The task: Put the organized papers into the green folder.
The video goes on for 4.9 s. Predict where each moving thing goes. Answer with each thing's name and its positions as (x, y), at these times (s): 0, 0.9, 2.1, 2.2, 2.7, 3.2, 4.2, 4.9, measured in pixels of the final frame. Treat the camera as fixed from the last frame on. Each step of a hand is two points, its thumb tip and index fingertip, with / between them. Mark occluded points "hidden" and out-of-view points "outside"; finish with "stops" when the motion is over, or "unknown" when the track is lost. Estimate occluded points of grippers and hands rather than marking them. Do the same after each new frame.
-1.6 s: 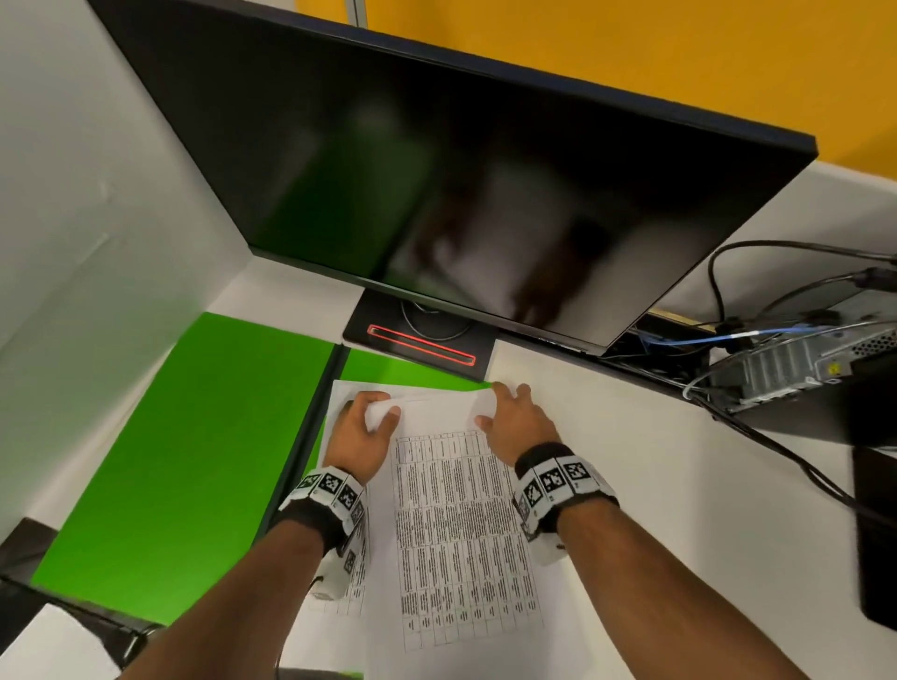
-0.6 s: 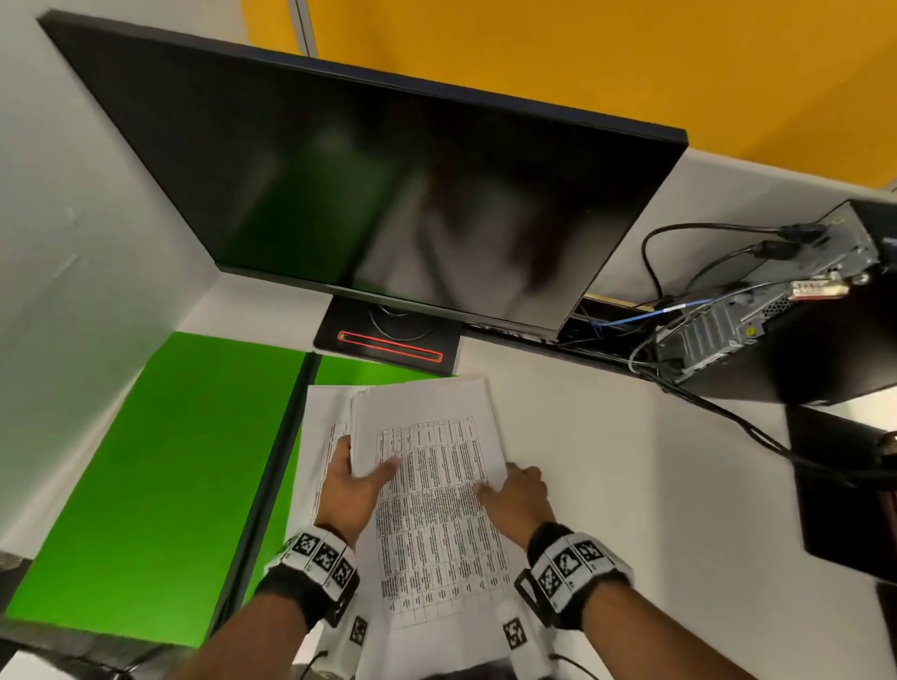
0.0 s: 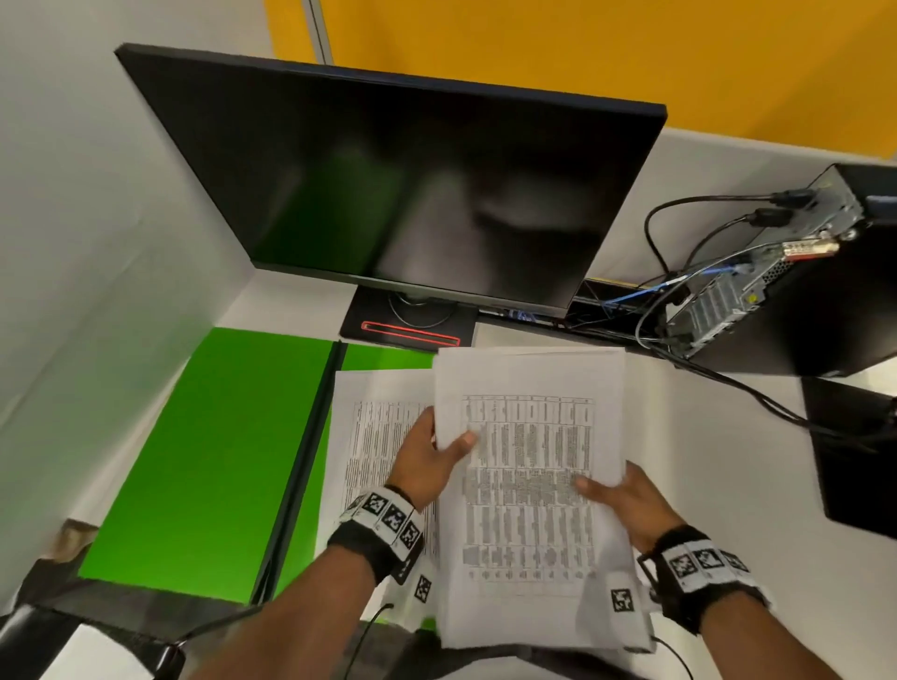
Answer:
stack of printed papers: (530, 494) (575, 493) (574, 496) (577, 497) (584, 487) (603, 492) (578, 513) (574, 510)
smaller stack of printed sheets: (373, 470) (444, 485) hidden hidden hidden hidden hidden hidden
left hand: (477, 430)/(459, 409) (418, 453)/(397, 444) (550, 445)/(499, 402) (552, 444)/(500, 402) (552, 430)/(506, 407) (573, 429)/(554, 403) (548, 391)/(540, 384) (519, 369)/(513, 376)
right hand: (570, 483)/(569, 457) (611, 477)/(621, 465) (654, 471)/(673, 453) (651, 470)/(674, 448) (629, 475)/(646, 440) (660, 471)/(673, 448) (631, 418)/(638, 396) (630, 398)/(636, 386)

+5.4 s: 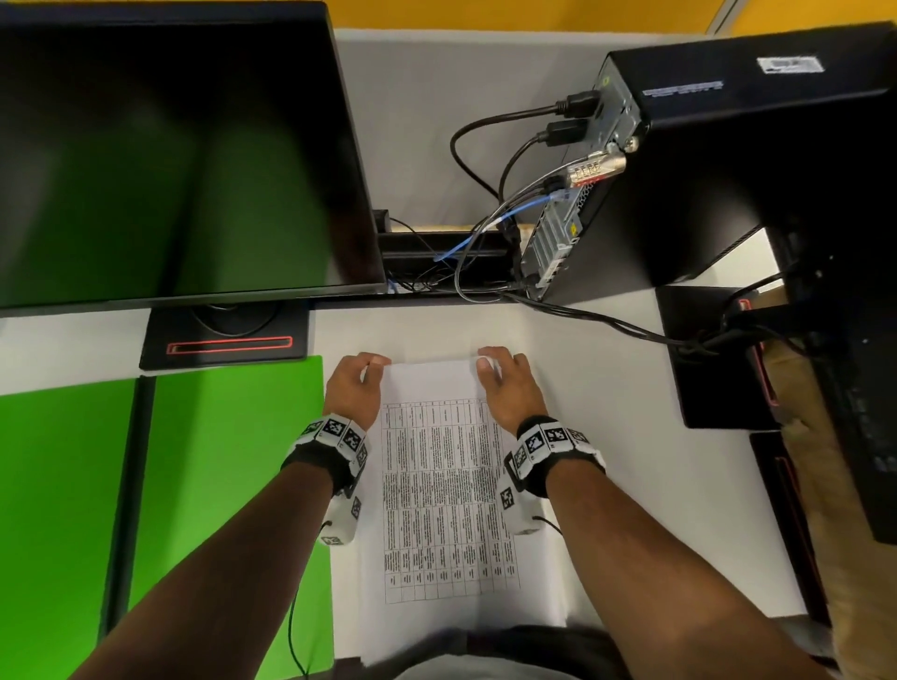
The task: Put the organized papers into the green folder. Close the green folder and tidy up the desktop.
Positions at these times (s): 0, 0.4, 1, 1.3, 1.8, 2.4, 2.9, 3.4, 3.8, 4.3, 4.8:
stack of printed papers: (446, 495) (444, 490) (444, 479) (468, 379) (458, 388) (467, 368) (407, 427) (502, 445) (631, 475) (651, 463) (515, 469)
green folder: (129, 512) (129, 512) (129, 512) (129, 512) (129, 512) (129, 512) (129, 512) (165, 541) (312, 509) (353, 504) (354, 498)
left hand: (376, 362)/(388, 365) (380, 369)/(360, 354) (401, 404)/(387, 377) (393, 377)/(348, 337) (406, 382)/(375, 354) (416, 384)/(383, 357) (344, 384)/(328, 361) (322, 525)/(291, 470) (439, 517)/(418, 451) (434, 485)/(416, 427) (370, 443)/(380, 426)
right hand: (485, 359)/(482, 352) (495, 372)/(506, 363) (488, 424)/(508, 388) (527, 379)/(592, 345) (498, 388)/(539, 348) (505, 387)/(528, 355) (468, 411)/(479, 366) (552, 439)/(561, 392) (690, 487)/(697, 427) (725, 476)/(725, 405) (572, 463)/(569, 420)

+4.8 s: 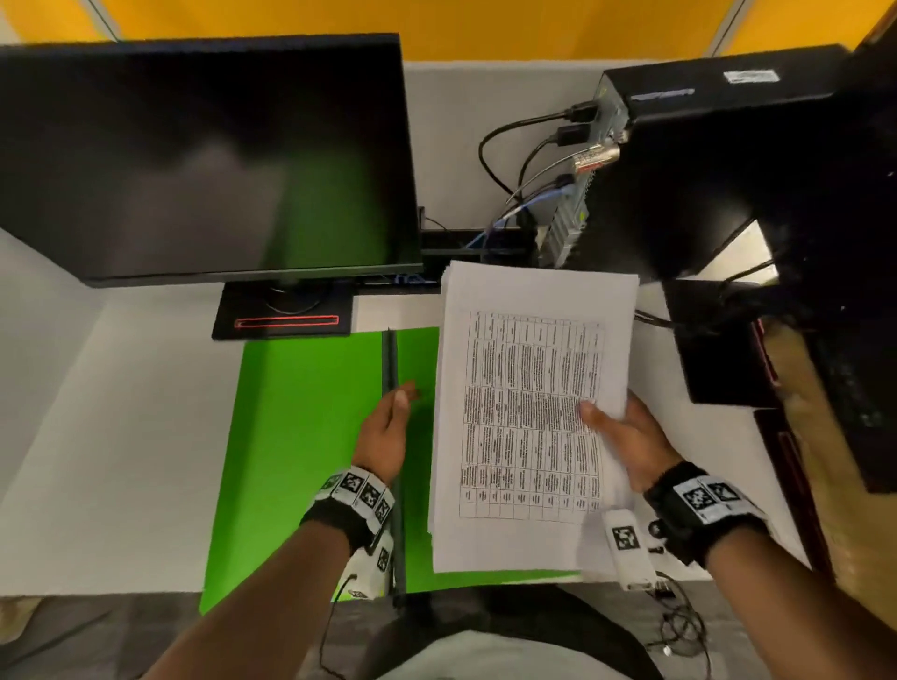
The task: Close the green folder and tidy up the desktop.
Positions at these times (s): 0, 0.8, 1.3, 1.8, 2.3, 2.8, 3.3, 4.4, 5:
stack of printed papers: (531, 414) (478, 439) (469, 434) (469, 438) (470, 434) (469, 438) (468, 442) hidden hidden
green folder: (392, 456) (392, 456) (392, 456) (392, 456) (388, 458) (384, 463) (371, 497) (463, 451) (346, 474)
left hand: (406, 392)/(414, 386) (434, 452)/(394, 420) (422, 441)/(383, 415) (322, 432)/(288, 425) (233, 464)/(216, 483) (225, 472)/(205, 499) (360, 478)/(380, 431) (428, 417)/(383, 418) (314, 460)/(250, 429)
right hand: (580, 406)/(579, 372) (507, 413)/(527, 396) (508, 407)/(549, 386) (516, 410)/(551, 405) (522, 397)/(550, 419) (522, 404)/(550, 421) (527, 412)/(540, 436) (530, 424)/(526, 422) (397, 420)/(416, 416)

